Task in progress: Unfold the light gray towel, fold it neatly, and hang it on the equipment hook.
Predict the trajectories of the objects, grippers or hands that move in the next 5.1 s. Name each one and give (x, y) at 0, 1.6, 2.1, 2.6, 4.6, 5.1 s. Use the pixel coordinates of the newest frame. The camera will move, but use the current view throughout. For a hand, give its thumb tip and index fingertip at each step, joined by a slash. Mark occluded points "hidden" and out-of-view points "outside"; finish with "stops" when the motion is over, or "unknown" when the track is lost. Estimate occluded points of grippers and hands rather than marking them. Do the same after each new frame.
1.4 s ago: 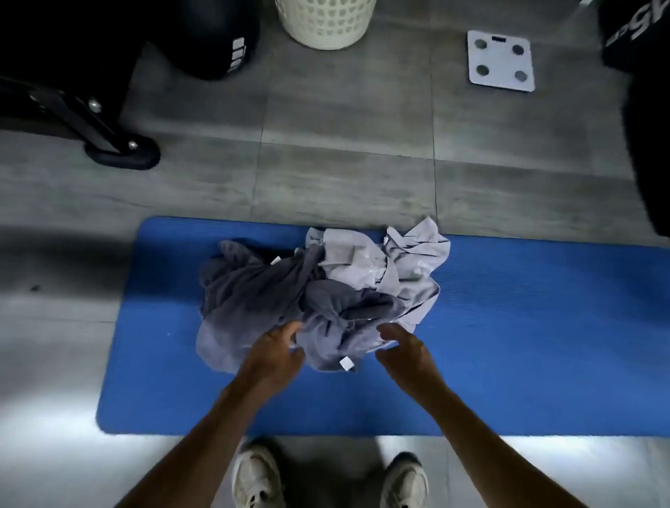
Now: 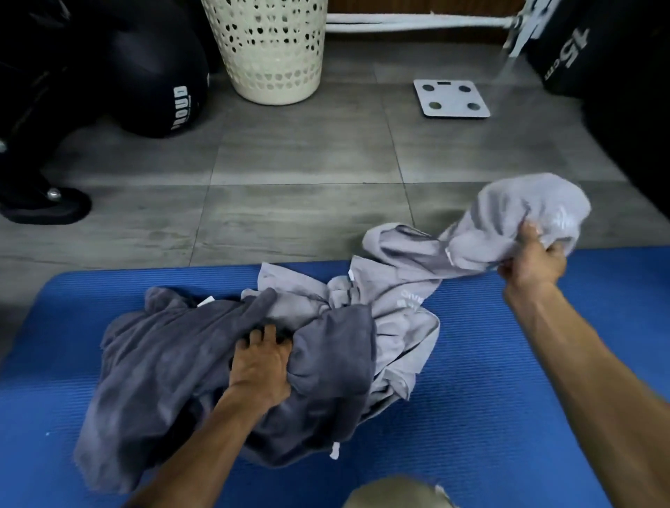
light gray towel with logo: (497, 225) (483, 309) (495, 298) (489, 266) hidden hidden
pile of dark and light gray towels: (256, 372) (153, 429) (154, 410) (144, 411) stops
left hand: (295, 369)/(295, 327) (259, 425)/(269, 403) (265, 405)/(271, 393) (328, 351)/(347, 321) unknown
right hand: (526, 217)/(526, 223) (317, 361)/(305, 350) (475, 351)/(478, 335) (424, 317)/(411, 298) unknown

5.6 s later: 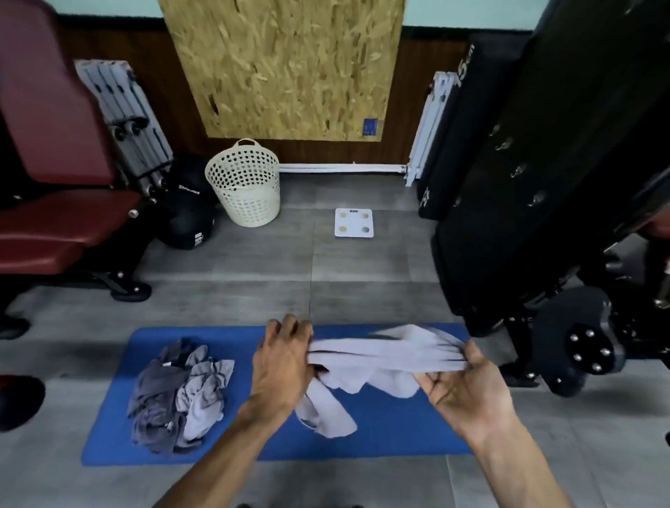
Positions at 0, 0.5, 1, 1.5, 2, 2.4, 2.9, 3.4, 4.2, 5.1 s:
light gray towel with logo: (372, 361) (382, 340) (258, 358) (254, 342) (233, 359) (269, 371) (380, 374) (381, 397) (354, 317) (355, 383)
left hand: (301, 363)/(307, 343) (330, 315)/(338, 313) (260, 332)/(269, 310) (175, 378)/(185, 373) (224, 328)/(219, 336) (233, 321)/(231, 330) (297, 368)/(275, 376) (278, 377)/(263, 377) (289, 337)/(291, 337) (297, 412)/(298, 408)
right hand: (465, 337)/(426, 329) (426, 368)/(458, 334) (314, 305)/(338, 326) (282, 302)/(303, 319) (271, 312)/(279, 328) (385, 362)/(383, 361) (468, 373)/(492, 389) (473, 375)/(480, 373) (423, 331)/(421, 326) (411, 412)/(409, 402)

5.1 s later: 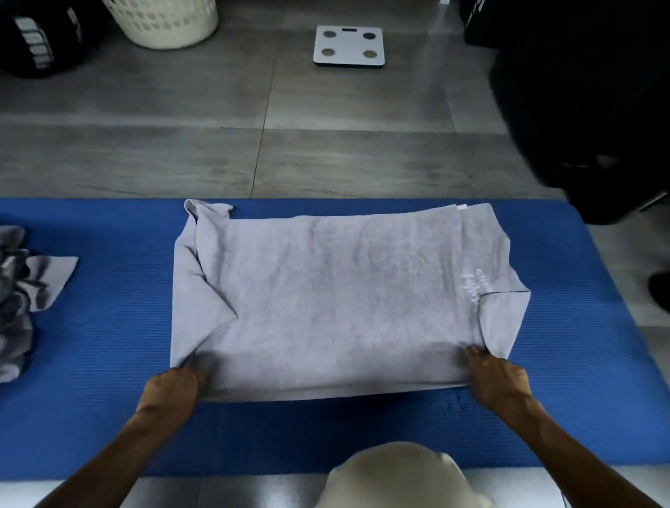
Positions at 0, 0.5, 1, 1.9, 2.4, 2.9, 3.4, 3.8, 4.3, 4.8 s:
light gray towel with logo: (340, 304) (336, 320) (331, 312) (342, 312) (340, 319) (332, 326) (365, 318) (365, 318) (349, 308) (309, 301)
left hand: (191, 371)/(202, 360) (215, 394)/(217, 371) (338, 385)/(354, 354) (333, 381)/(349, 320) (312, 418)/(338, 343) (320, 407)/(346, 329) (330, 383)/(350, 325) (328, 382)/(342, 326) (215, 339)/(214, 316) (79, 402)/(80, 388)
right hand: (479, 371)/(469, 348) (465, 390)/(465, 372) (512, 361)/(533, 361) (491, 372)/(496, 347) (499, 277)/(507, 276) (494, 252)/(517, 262) (396, 322)/(397, 303) (367, 359)/(361, 329) (360, 361)/(355, 327) (278, 328)/(276, 316)

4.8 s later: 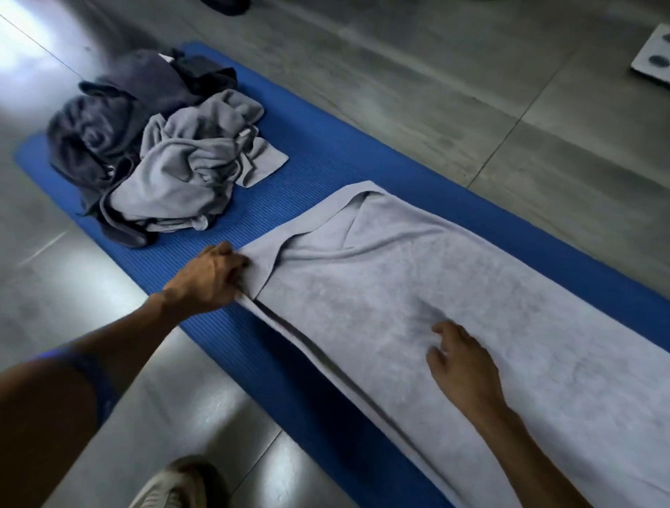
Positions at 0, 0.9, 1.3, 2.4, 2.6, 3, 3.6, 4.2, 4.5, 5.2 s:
light gray towel with logo: (482, 346) (486, 348) (468, 342) (423, 351) (423, 355) (449, 359) (449, 359) (449, 359) (449, 359) (461, 349)
left hand: (237, 288)/(240, 274) (362, 169)/(360, 149) (287, 274)/(278, 257) (213, 296)/(220, 296) (233, 292)/(224, 280) (250, 357)/(278, 310) (386, 445)/(412, 411) outside (466, 476)/(478, 471) (231, 266)/(221, 263)
right hand: (430, 348)/(433, 333) (404, 331)/(435, 305) (400, 333)/(435, 306) (346, 189)/(349, 168) (353, 181)/(352, 160) (325, 244)/(333, 208) (465, 453)/(476, 413) outside outside (358, 387)/(376, 376)

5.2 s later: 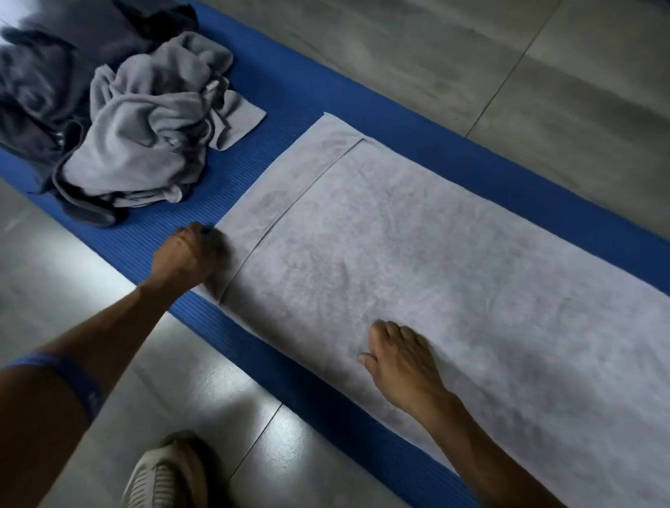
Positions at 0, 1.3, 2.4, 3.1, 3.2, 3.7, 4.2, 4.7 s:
light gray towel with logo: (461, 309) (527, 375) (547, 391) (592, 408) (588, 407) (529, 369) (456, 343) (456, 343)
left hand: (214, 240)/(203, 237) (392, 447)/(432, 414) outside (396, 407)/(405, 391) (390, 409)/(388, 375) (323, 369)/(321, 367) (271, 334)/(252, 320) (490, 505)/(467, 445)
right hand: (358, 357)/(376, 345) (459, 265)/(462, 252) (662, 314)/outside (477, 280)/(479, 278) (455, 272)/(464, 276) (411, 241)/(418, 255) (493, 369)/(495, 338) (555, 492)/(546, 469)

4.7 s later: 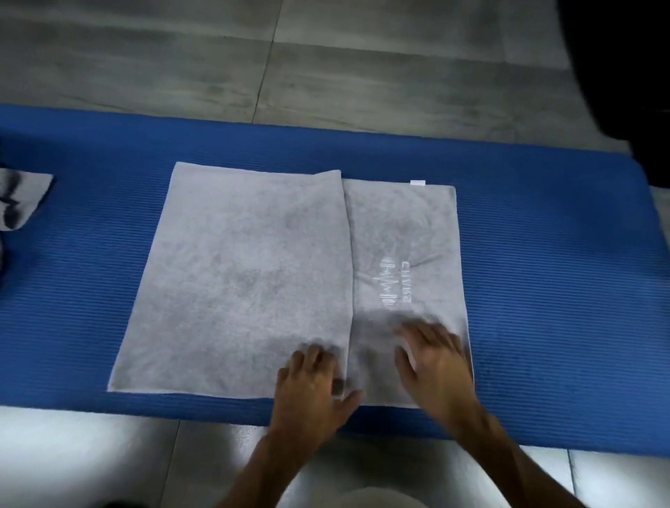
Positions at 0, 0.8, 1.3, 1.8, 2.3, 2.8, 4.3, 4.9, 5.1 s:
light gray towel with logo: (301, 285) (300, 284) (329, 291) (342, 287) (345, 288) (345, 288) (343, 298) (342, 345) (344, 317)
left hand: (361, 386)/(339, 355) (356, 410)/(349, 408) (464, 409)/(461, 411) (497, 417)/(491, 408) (244, 366)/(237, 341) (316, 255)/(312, 232) (216, 361)/(208, 367) (178, 452)/(177, 451) (166, 359)/(185, 362)
right hand: (399, 347)/(395, 336) (357, 197)/(350, 176) (437, 219)/(436, 194) (446, 224)/(458, 197) (367, 291)/(372, 262) (359, 294)/(370, 265) (462, 382)/(466, 377) (498, 454)/(484, 442) (502, 377)/(501, 382)

